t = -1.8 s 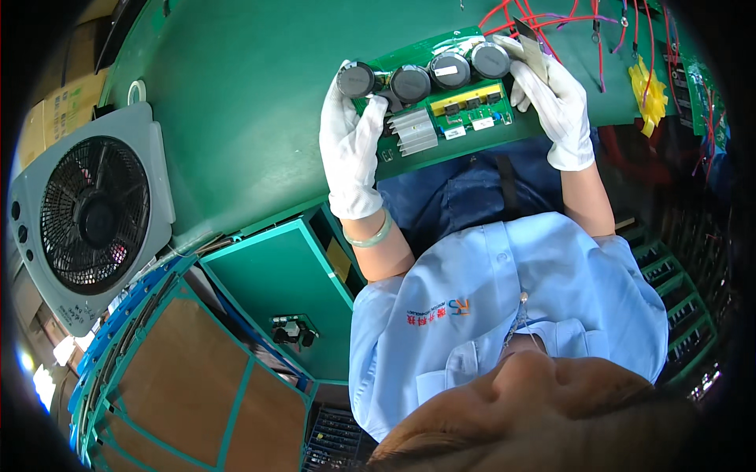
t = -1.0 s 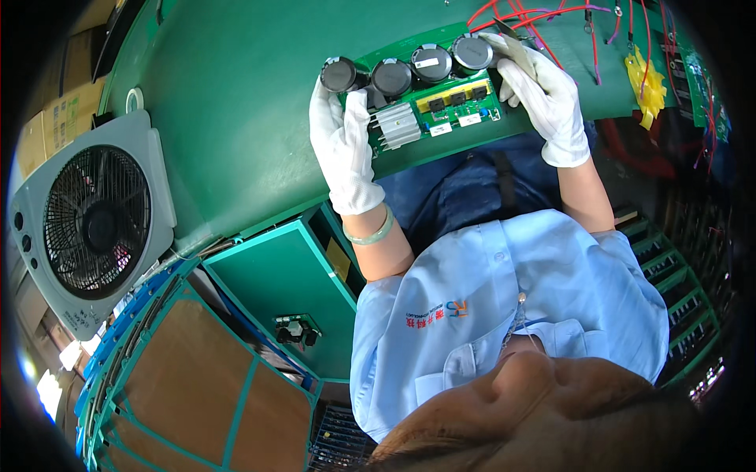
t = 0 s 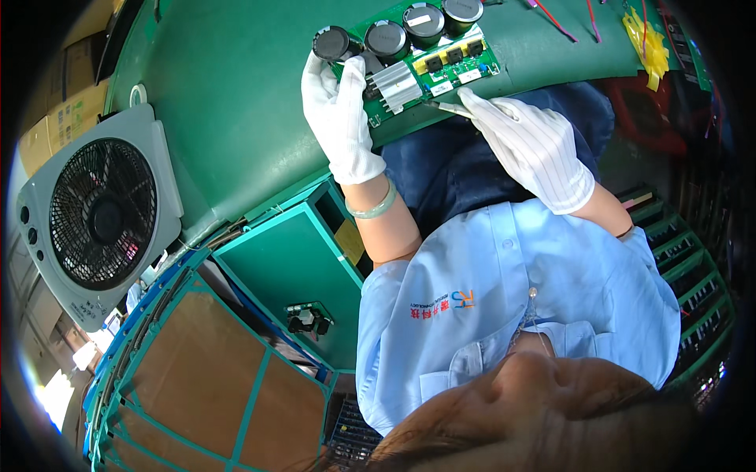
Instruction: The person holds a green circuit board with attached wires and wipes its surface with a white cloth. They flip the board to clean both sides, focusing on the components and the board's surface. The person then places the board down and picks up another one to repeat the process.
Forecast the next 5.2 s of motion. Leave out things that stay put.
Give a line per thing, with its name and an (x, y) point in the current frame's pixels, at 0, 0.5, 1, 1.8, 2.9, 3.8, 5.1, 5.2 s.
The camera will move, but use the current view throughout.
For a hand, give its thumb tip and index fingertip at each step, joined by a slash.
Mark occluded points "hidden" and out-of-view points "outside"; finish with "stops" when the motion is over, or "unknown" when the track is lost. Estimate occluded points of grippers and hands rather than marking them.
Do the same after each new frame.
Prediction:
flat metal knife: (455, 110) (458, 120) (451, 105) (506, 87) (470, 56) (457, 67) stops
left hand: (359, 60)/(325, 49) (357, 59)/(324, 47) (356, 59)/(324, 47) (376, 77)/(316, 49) (359, 83)/(314, 56) (358, 88)/(315, 53) (363, 83)/(321, 58) (364, 84)/(320, 58)
right hand: (492, 125)/(475, 96) (479, 127)/(464, 101) (490, 122)/(469, 96) (518, 104)/(511, 69) (519, 64)/(491, 33) (491, 80)/(487, 59) (489, 77)/(501, 69) (487, 76)/(500, 66)

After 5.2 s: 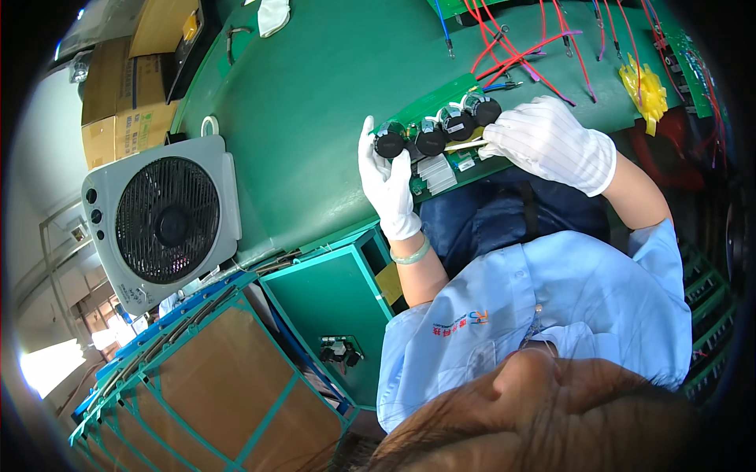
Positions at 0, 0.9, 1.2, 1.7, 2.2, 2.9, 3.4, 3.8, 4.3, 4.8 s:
flat metal knife: (470, 144) (475, 143) (473, 144) (474, 142) (476, 140) (469, 140) (474, 137) (473, 139) (508, 125) (512, 121)
right hand: (496, 149)/(506, 140) (505, 151)/(501, 136) (505, 148)/(500, 133) (513, 146)/(497, 129) (505, 147)/(506, 132) (514, 145)/(496, 127) (513, 141)/(498, 123) (507, 147)/(497, 126) (535, 129)/(535, 116) (538, 133)/(532, 117)

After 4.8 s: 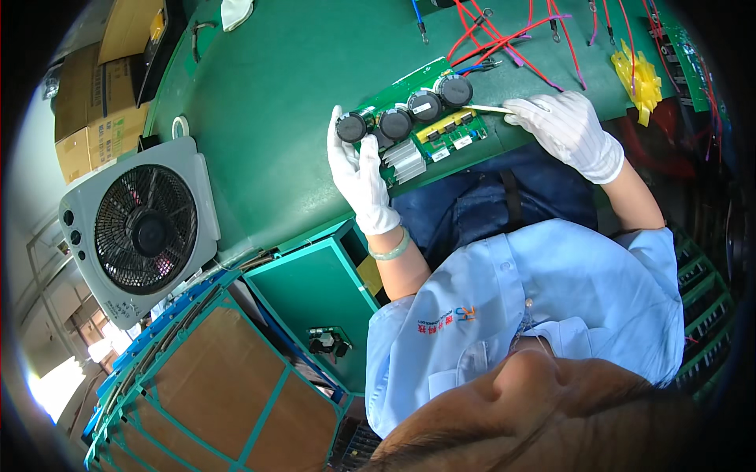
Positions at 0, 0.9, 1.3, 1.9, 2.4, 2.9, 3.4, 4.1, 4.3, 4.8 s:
green circuit board with four black capacitors: (416, 123) (418, 124) (419, 123) (422, 123) (423, 125) (428, 129) stops
flat metal knife: (491, 109) (492, 112) (499, 114) (594, 147) (567, 196) (491, 137) (487, 137) stops
left hand: (369, 137)/(338, 114) (374, 138)/(335, 115) (374, 136)/(336, 114) (372, 135)/(336, 112) (373, 138)/(338, 115) (384, 141)/(343, 119) stops
right hand: (520, 121)/(514, 105) (524, 124)/(517, 107) (529, 125)/(530, 113) (600, 164)/(611, 152) (565, 197)/(564, 191) (524, 139)/(491, 116) (520, 143)/(493, 119) (520, 144)/(490, 120) (514, 151)/(496, 121) (526, 151)/(500, 122)

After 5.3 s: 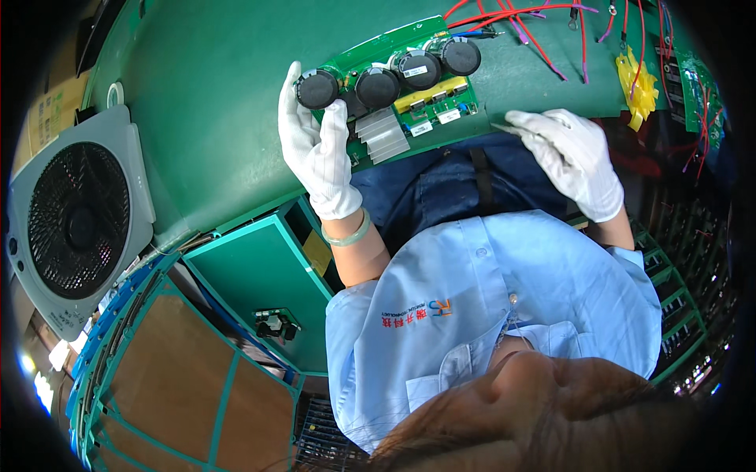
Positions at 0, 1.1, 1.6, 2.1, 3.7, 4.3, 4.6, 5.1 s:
flat metal knife: (514, 130) (501, 109) (525, 92) (534, 95) (488, 177) (496, 171) (517, 107) hidden
left hand: (340, 103)/(294, 72) (339, 77)/(304, 57) (344, 73)/(313, 55) (350, 71)/(316, 51) (365, 101)/(306, 67) (361, 103)/(309, 61) (357, 96)/(314, 67) (358, 96)/(312, 66)
right hand: (530, 139)/(520, 119) (514, 116)/(506, 99) (507, 106)/(496, 94) (512, 108)/(483, 79) (504, 163)/(492, 157) (511, 162)/(494, 147) (522, 123)/(521, 96) (505, 93)/(505, 80)

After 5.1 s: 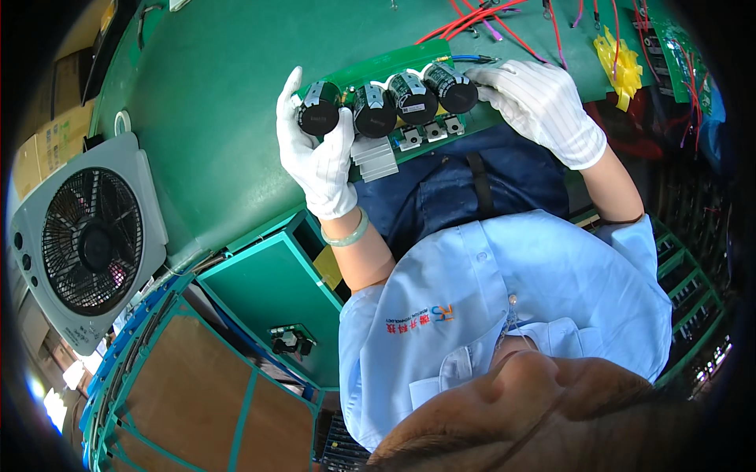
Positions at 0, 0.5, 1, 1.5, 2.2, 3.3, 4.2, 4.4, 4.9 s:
flat metal knife: hidden hidden hidden hidden (642, 84) (537, 75) (480, 60) stops
strip of yellow tape: (419, 119) (424, 119) (412, 172) (628, 87) hidden hidden hidden hidden hidden
left hand: (349, 111)/(303, 87) (353, 107)/(300, 75) (356, 103)/(304, 72) (348, 97)/(305, 70) (320, 119)/(308, 73) (337, 129)/(305, 77) (328, 124)/(296, 81) (328, 126)/(303, 81) (319, 116)/(294, 77)
right hand: (486, 92)/(484, 79) (481, 95)/(481, 83) (466, 186)/(489, 170) (641, 92)/(643, 107) (629, 88)/(627, 65) (507, 109)/(494, 98) (475, 79)/(458, 56) (474, 79)/(458, 58) (469, 83)/(453, 62)

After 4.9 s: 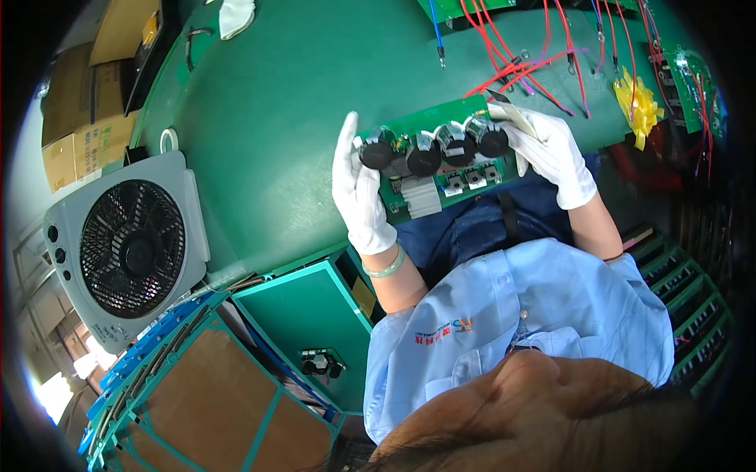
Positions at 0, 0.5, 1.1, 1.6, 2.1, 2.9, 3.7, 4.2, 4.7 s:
green circuit board with four black capacitors: (438, 158) (432, 153) (434, 156) (435, 158) (434, 153) (437, 154) (434, 157) (438, 157) (453, 163)
flat metal knife: (514, 114) (506, 106) (493, 166) (473, 155) (529, 105) (537, 102) (535, 98) (530, 107) (536, 81)
left hand: (375, 162)/(350, 123) (364, 141)/(363, 123) (366, 150)/(361, 128) (368, 145)/(363, 125) (367, 141)/(364, 125) (365, 146)/(359, 126) (371, 157)/(355, 123) (374, 155)/(358, 123) (410, 185)/(380, 139)
right hand: (503, 134)/(490, 113) (497, 126)/(489, 108) (474, 180)/(475, 108) (461, 183)/(470, 101) (488, 130)/(483, 76) (498, 120)/(479, 95) (494, 122)/(481, 92) (500, 117)/(475, 103) (528, 92)/(490, 95)

